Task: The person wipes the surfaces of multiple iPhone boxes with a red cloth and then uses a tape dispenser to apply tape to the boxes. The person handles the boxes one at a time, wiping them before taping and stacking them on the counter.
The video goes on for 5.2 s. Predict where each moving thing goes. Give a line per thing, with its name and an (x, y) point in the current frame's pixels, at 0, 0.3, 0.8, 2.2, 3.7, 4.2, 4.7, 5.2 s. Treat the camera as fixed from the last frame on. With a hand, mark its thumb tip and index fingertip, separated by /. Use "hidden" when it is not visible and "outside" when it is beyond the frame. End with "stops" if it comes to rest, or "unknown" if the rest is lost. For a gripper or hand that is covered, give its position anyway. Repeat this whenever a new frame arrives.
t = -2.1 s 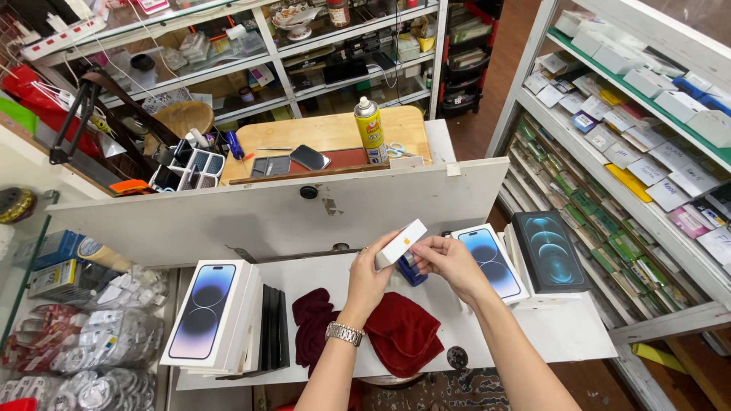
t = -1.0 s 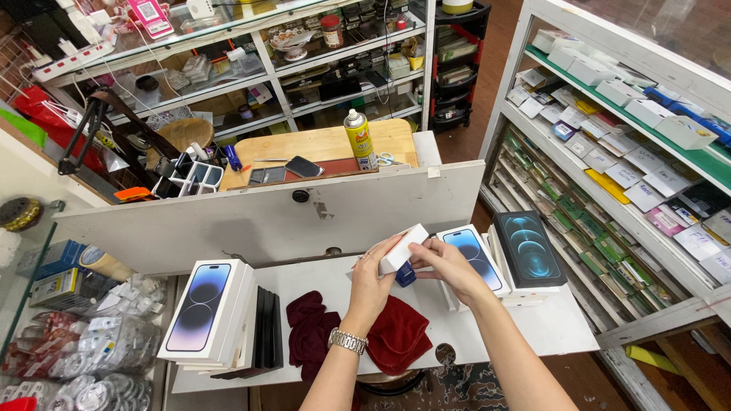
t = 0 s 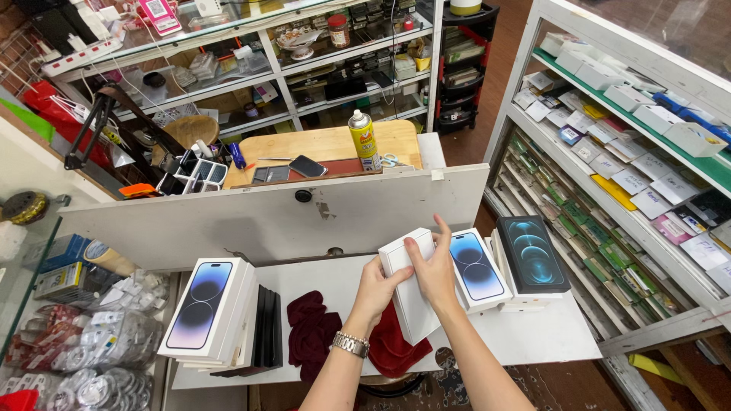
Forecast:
white iPhone box with orange phone picture: (411, 283) (416, 273) (464, 250) (479, 259) stops
white iPhone box with blue-purple screen picture: (202, 305) (202, 305) (202, 305) (202, 305) (202, 305) (222, 270) (321, 245) (367, 231)
left hand: (411, 269)/(409, 257) (398, 244)/(395, 237) (450, 239)/(448, 235) (410, 290)/(385, 253) (275, 258)/(242, 239) (254, 268)/(200, 248) (328, 244)/(316, 233) (371, 242)/(362, 222)
right hand: (409, 243)/(438, 219) (416, 267)/(421, 251) (452, 278)/(473, 232) (412, 280)/(419, 283) (324, 266)/(324, 267) (279, 256)/(278, 259) (343, 222)/(342, 219) (388, 224)/(396, 211)

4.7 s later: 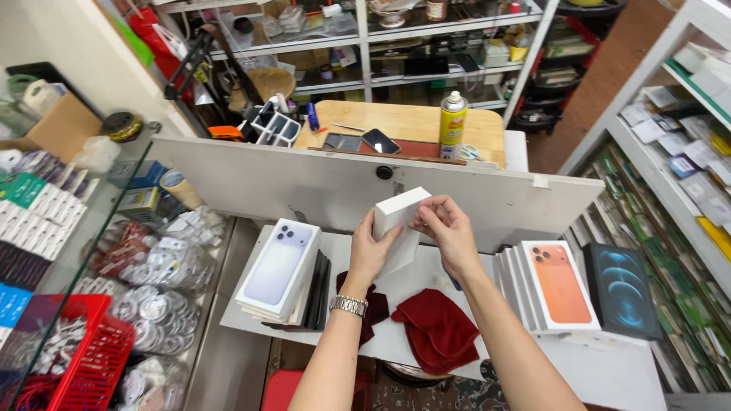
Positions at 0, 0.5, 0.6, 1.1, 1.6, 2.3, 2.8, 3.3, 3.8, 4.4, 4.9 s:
white iPhone box with blue-purple screen picture: (399, 228) (453, 225) (455, 226) (464, 232) (469, 248) (480, 259) (550, 270) (546, 271) (553, 271) stops
white iPhone box with lavender phone picture: (279, 265) (279, 265) (279, 265) (279, 265) (279, 265) (279, 265) (279, 265) (279, 265) (279, 265) (245, 268) (251, 246)
left hand: (401, 228)/(389, 214) (448, 237)/(443, 214) (452, 237)/(446, 215) (459, 242)/(455, 219) (465, 244)/(456, 228) (463, 236)/(433, 220) (530, 264)/(516, 250) (522, 265)/(518, 264) (398, 242)/(396, 237) (288, 253)/(262, 240) (294, 260)/(239, 222)
right hand: (424, 209)/(422, 206) (472, 223)/(482, 210) (473, 224)/(483, 211) (473, 225)/(500, 205) (475, 227)/(496, 207) (478, 259)/(481, 240) (549, 270)/(579, 243) (541, 264)/(576, 241) (410, 246)/(411, 238) (312, 260)/(314, 255) (314, 252)/(321, 247)

